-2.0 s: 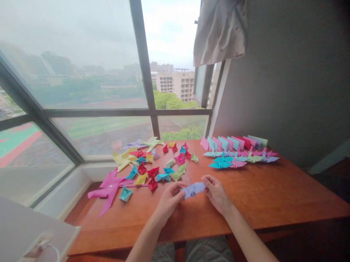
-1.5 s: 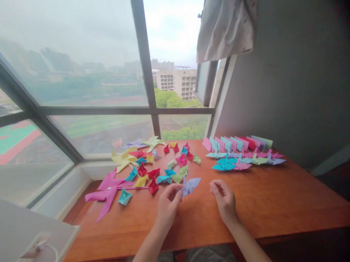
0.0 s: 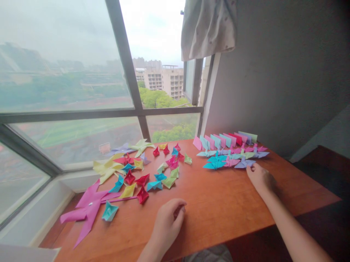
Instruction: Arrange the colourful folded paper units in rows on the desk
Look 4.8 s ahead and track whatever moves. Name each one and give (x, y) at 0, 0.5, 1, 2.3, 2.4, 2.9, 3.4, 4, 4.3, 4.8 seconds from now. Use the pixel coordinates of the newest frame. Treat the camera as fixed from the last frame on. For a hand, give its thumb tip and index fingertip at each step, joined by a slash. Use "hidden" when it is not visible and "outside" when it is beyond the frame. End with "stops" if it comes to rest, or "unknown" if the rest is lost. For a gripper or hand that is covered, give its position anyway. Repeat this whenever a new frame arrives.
red paper crane: (125, 160) (125, 160) (125, 160) (125, 160) (125, 160) (127, 161) (130, 153) (188, 197) (189, 197) (188, 210)
left hand: (182, 210)/(187, 208) (183, 210)/(188, 208) (182, 211)/(188, 208) (136, 199)/(138, 193) (128, 185)/(129, 180) (128, 161)/(126, 162) (122, 156)/(122, 158) (182, 204)/(185, 208) (177, 204)/(178, 192) (185, 213)/(182, 222)
right hand: (248, 168)/(249, 170) (244, 165)/(245, 168) (235, 168)/(237, 167) (232, 170)/(233, 172) (218, 178)/(219, 181) (207, 186)/(210, 191) (207, 185)/(210, 190) (196, 196)/(193, 203) (194, 198)/(194, 201) (193, 207)/(193, 207)

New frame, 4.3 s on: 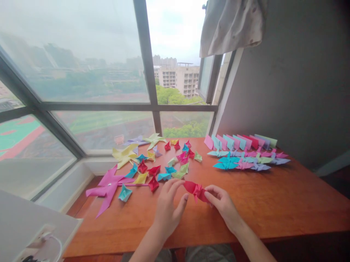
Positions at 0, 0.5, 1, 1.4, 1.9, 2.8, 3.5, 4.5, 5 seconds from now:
red paper crane: (197, 191) (196, 203) (194, 207) (187, 194) (198, 193) (277, 170) (276, 167) stops
left hand: (186, 195)/(187, 184) (193, 205)/(189, 212) (188, 209)/(185, 215) (184, 197)/(179, 205) (192, 204)/(188, 216) (193, 207)/(188, 219) (194, 208)/(189, 220) (194, 212)/(187, 217) (184, 204)/(179, 214)
right hand: (203, 192)/(202, 196) (201, 200)/(201, 201) (206, 199)/(205, 205) (216, 186)/(215, 197) (207, 197)/(206, 201) (285, 176)/(287, 179) (279, 172)/(281, 174) (260, 171)/(260, 171) (198, 185)/(196, 186)

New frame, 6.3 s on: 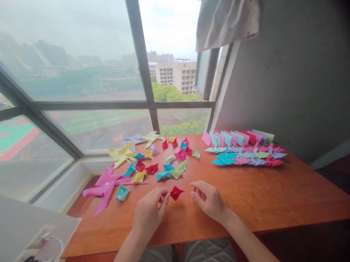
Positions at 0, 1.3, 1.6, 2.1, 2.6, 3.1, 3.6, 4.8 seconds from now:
red paper boat: (176, 193) (229, 174) stops
blue paper boat: (164, 175) (164, 175) (164, 175) (164, 175) (164, 175) (164, 175) (165, 174) (186, 200)
left hand: (168, 194)/(169, 196) (180, 203)/(184, 203) (180, 203)/(184, 203) (180, 202)/(184, 204) (180, 203)/(184, 203) (174, 195)/(177, 194) (160, 180)/(161, 172) (181, 194)/(181, 204)
right hand: (193, 194)/(190, 189) (236, 179)/(234, 179) (235, 181)/(233, 179) (235, 181)/(232, 179) (234, 181)/(233, 178) (218, 192)/(214, 187) (213, 196)/(208, 192) (193, 201)/(189, 199)

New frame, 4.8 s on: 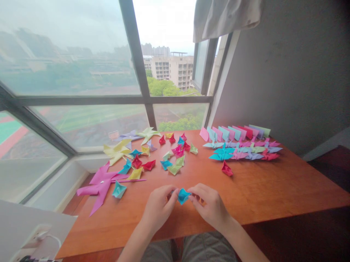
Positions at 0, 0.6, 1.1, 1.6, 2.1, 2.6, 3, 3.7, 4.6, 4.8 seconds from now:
blue paper boat: (184, 196) (187, 198) (230, 171) (239, 168) stops
right hand: (191, 197)/(187, 195) (199, 197)/(196, 200) (241, 182)/(239, 185) (245, 174)/(246, 176) (244, 174)/(245, 176) (244, 175)/(245, 176) (243, 174)/(244, 176) (243, 175)/(243, 176) (243, 174)/(243, 170) (242, 174)/(240, 170)

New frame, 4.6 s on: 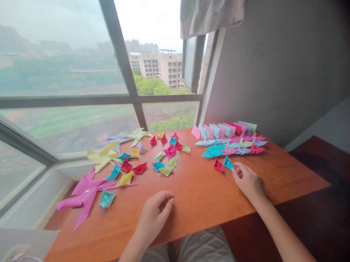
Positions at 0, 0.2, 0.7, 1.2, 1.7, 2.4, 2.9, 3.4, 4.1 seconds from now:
light teal paper boat: (107, 199) (107, 199) (107, 199) (107, 199) (107, 199) (107, 199) (107, 199) (120, 200) (188, 206)
left hand: (173, 200)/(175, 201) (173, 200)/(175, 201) (173, 200)/(175, 201) (172, 200)/(175, 201) (173, 200)/(175, 201) (170, 200)/(174, 200) (106, 204)/(101, 201) (113, 212)/(113, 207) (178, 207)/(187, 204)
right hand: (234, 170)/(234, 166) (233, 170)/(232, 166) (233, 170)/(230, 168) (235, 169)/(232, 167) (233, 170)/(232, 167) (226, 176)/(223, 171) (205, 188)/(201, 187) (205, 190)/(201, 189) (198, 207)/(194, 208)

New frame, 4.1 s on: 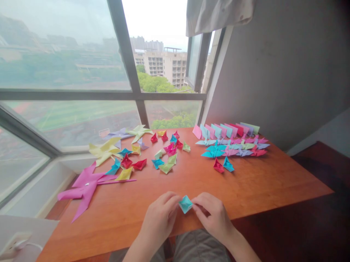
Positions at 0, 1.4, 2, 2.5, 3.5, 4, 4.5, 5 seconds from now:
light teal paper boat: (185, 204) (237, 163) stops
light green paper boat: (166, 168) (166, 168) (166, 168) (166, 168) (168, 169) (186, 192) (184, 192) (228, 167)
left hand: (176, 205)/(184, 202) (173, 204)/(178, 202) (173, 204)/(178, 202) (164, 194)/(171, 189) (160, 172)/(163, 171) (175, 191)/(180, 190) (171, 192)/(175, 190) (170, 194)/(175, 193)
right hand: (195, 206)/(191, 206) (242, 169)/(242, 167) (245, 169)/(243, 166) (222, 176)/(219, 172) (202, 187)/(196, 183) (197, 191)/(191, 187) (196, 193)/(192, 195) (239, 175)/(237, 174)

